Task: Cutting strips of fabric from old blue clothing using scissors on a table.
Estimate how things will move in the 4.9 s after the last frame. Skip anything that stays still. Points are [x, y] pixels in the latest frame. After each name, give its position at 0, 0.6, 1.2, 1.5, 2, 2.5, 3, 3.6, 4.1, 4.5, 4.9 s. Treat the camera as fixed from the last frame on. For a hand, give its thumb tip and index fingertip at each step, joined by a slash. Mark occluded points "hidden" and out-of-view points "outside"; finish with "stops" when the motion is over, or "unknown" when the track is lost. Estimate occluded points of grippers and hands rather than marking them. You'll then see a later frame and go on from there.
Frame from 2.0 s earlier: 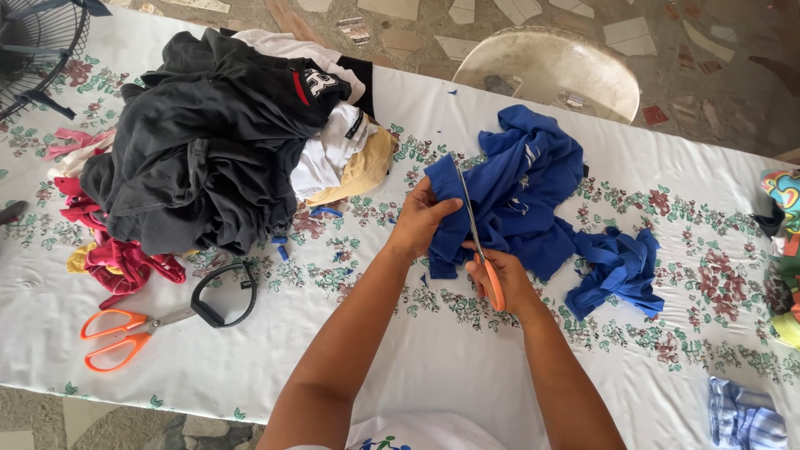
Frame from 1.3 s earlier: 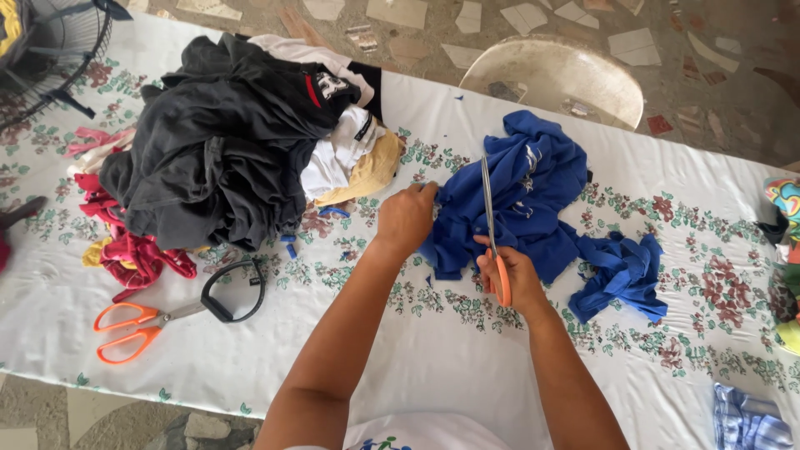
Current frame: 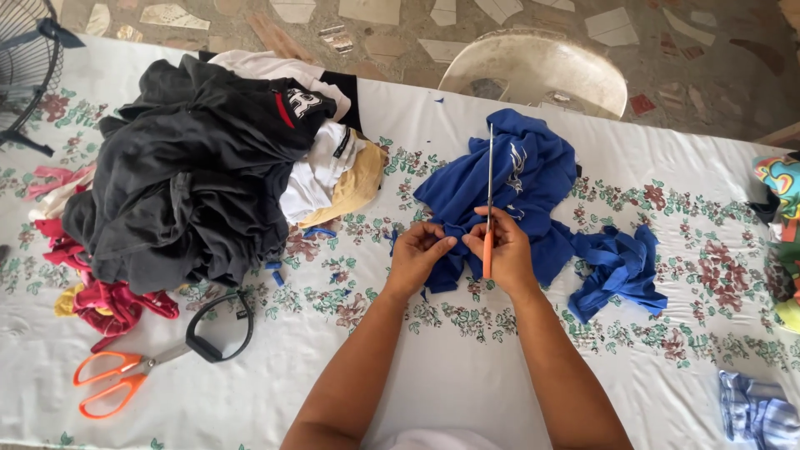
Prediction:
orange-handled scissors: [489, 212] [498, 215] [498, 218] [494, 219] [457, 242] [457, 243] [463, 246] [465, 246] [471, 250] stops
left hand: [451, 240]/[444, 237] [452, 244]/[444, 244] [451, 243]/[451, 243] [445, 237]/[440, 237] [429, 212]/[416, 188] [434, 215]/[418, 187] [431, 215]/[414, 184] [435, 219]/[436, 213] [436, 218]/[426, 209] [440, 224]/[422, 192] [445, 225]/[424, 185]
right hand: [466, 239]/[475, 211] [466, 235]/[476, 216] [464, 237]/[477, 211] [467, 240]/[475, 213] [447, 280]/[443, 230] [447, 281]/[445, 238] [456, 282]/[447, 241] [460, 287]/[451, 242] [469, 294]/[457, 248] [474, 292]/[461, 252] [477, 291]/[461, 244]

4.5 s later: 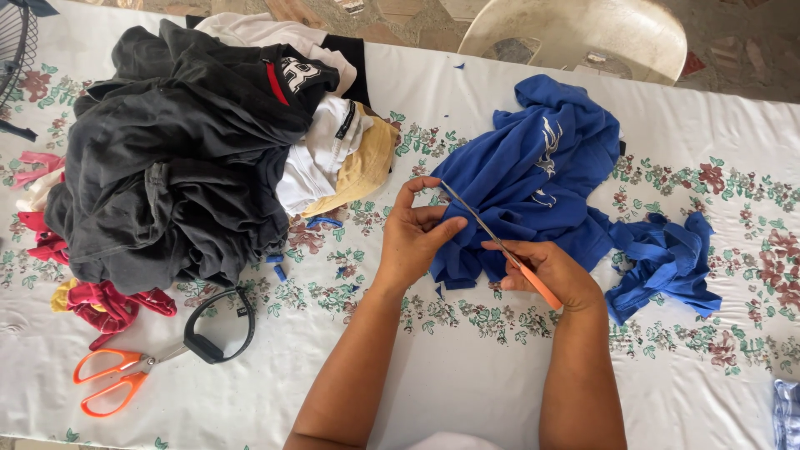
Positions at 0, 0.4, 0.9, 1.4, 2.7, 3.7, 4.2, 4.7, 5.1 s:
left hand: [461, 221]/[440, 183] [467, 222]/[443, 175] [467, 226]/[442, 171] [461, 227]/[431, 167] [452, 225]/[425, 166] [447, 226]/[413, 155] [453, 236]/[421, 159] [452, 238]/[416, 158] [447, 223]/[403, 159]

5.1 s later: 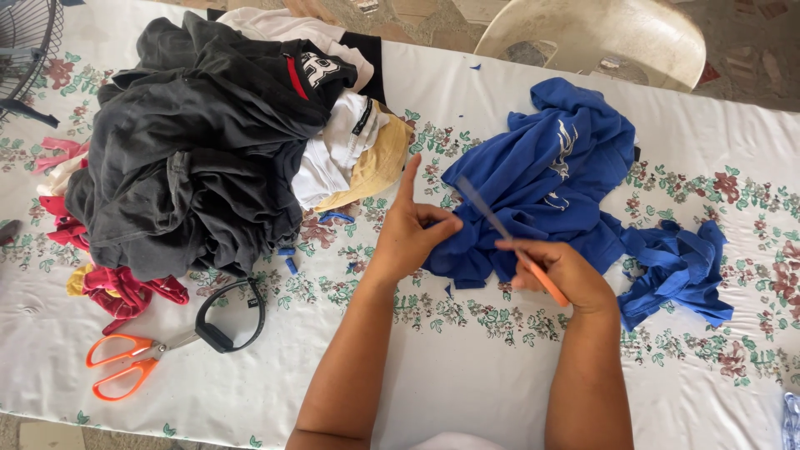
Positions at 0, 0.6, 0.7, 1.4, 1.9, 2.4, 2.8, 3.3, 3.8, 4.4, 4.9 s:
orange-handled scissors: [514, 245] [557, 209] [556, 210] [552, 214] [547, 217] [539, 231] [543, 232] [547, 216] [541, 215] [551, 214] [557, 215]
left hand: [457, 224]/[414, 158] [486, 226]/[465, 195] [485, 223]/[470, 196] [490, 231]/[478, 190] [488, 224]/[466, 182] [489, 224]/[453, 180] [492, 234]/[459, 181] [477, 226]/[454, 177] [483, 230]/[471, 182] [492, 240]/[473, 189] [491, 234]/[489, 229]
right hand: [510, 285]/[500, 244] [509, 221]/[535, 193] [510, 220]/[536, 192] [506, 229]/[532, 193] [497, 232]/[529, 195] [496, 235]/[539, 203] [499, 238]/[545, 200] [502, 229]/[533, 192] [499, 231]/[521, 200] [503, 230]/[528, 201] [509, 228]/[532, 203]

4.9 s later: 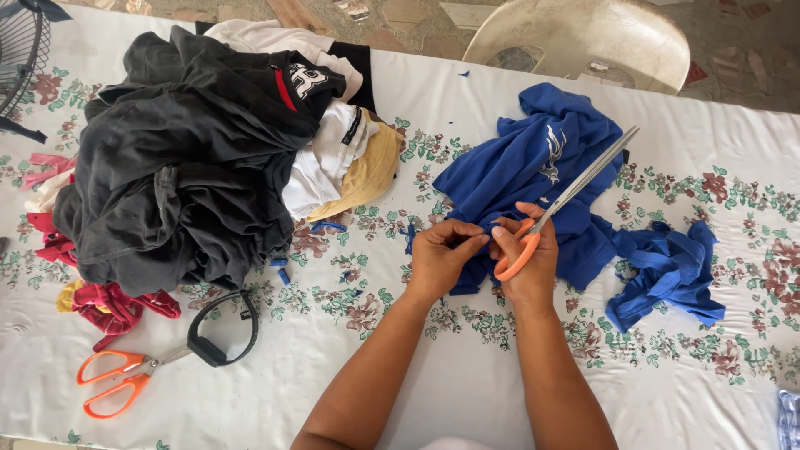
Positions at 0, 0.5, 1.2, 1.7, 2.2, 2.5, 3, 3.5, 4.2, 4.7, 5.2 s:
orange-handled scissors: [545, 217] [547, 221] [546, 218] [540, 225] [535, 232] [516, 240] [529, 226] [517, 223] [547, 216] [542, 224] [540, 225]
left hand: [481, 238]/[480, 233] [481, 236]/[480, 235] [481, 240]/[476, 240] [479, 241]/[478, 223] [473, 233]/[454, 211] [466, 230]/[446, 202] [470, 243]/[448, 196] [474, 259]/[452, 185] [492, 257]/[488, 262] [485, 239]/[481, 219] [480, 239]/[473, 208]
right hand: [499, 232]/[521, 206] [498, 233]/[522, 208] [494, 234]/[518, 210] [489, 237]/[515, 206] [487, 239]/[513, 206] [480, 243]/[503, 210] [486, 238]/[507, 208] [484, 251]/[493, 215] [504, 234]/[522, 208] [496, 237]/[518, 216] [494, 239]/[512, 219]

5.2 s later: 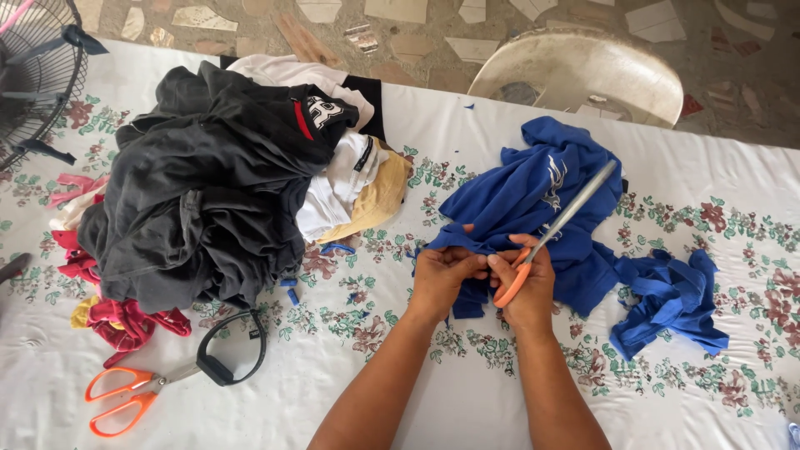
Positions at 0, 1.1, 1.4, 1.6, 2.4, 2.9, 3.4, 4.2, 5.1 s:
orange-handled scissors: [539, 245] [482, 267] [480, 268] [480, 269] [481, 269] [482, 271] [484, 277] [485, 267] [490, 266]
left hand: [481, 258]/[473, 227] [458, 244]/[427, 198] [458, 247]/[426, 196] [457, 246]/[426, 198] [461, 250]/[454, 228] [454, 247]/[423, 202] [446, 239]/[437, 211] [457, 239]/[453, 237] [435, 230]/[430, 229]
right hand: [494, 258]/[512, 239] [475, 317]/[469, 256] [477, 322]/[467, 256] [474, 310]/[463, 266] [477, 320]/[464, 264] [476, 311]/[464, 283] [480, 311]/[463, 279] [477, 299]/[465, 269] [479, 302]/[468, 257]

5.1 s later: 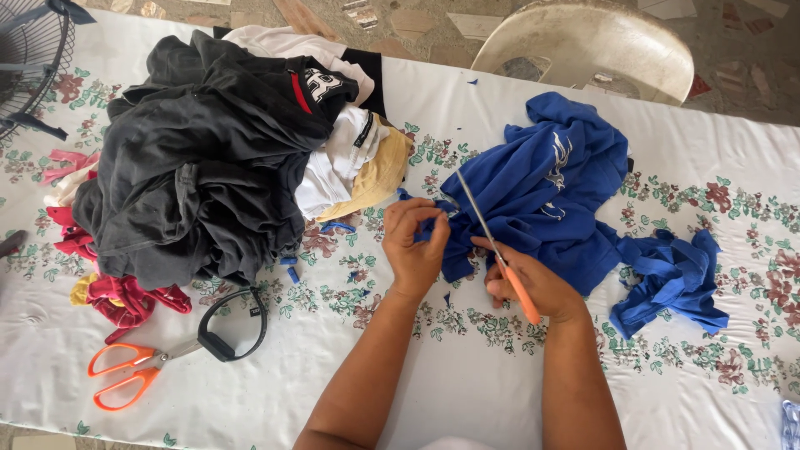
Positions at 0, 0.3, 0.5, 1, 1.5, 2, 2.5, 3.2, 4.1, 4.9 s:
orange-handled scissors: [496, 251] [495, 264] [485, 268] [482, 268] [477, 268] [475, 271] [475, 270] [476, 269] [482, 271] [486, 272]
left hand: [441, 215]/[436, 213] [421, 206]/[421, 208] [418, 205]/[415, 205] [417, 206]/[405, 193] [421, 210]/[387, 182] [416, 208]/[377, 181] [419, 209]/[393, 181] [420, 208]/[372, 180] [418, 209]/[397, 195] [424, 208]/[395, 180]
right hand: [485, 288]/[474, 242] [500, 306]/[469, 261] [492, 313]/[464, 268] [489, 299]/[463, 270] [480, 302]/[457, 271] [478, 310]/[456, 276] [478, 304]/[457, 267] [489, 294]/[455, 269] [489, 307]/[460, 275] [485, 299]/[469, 287]

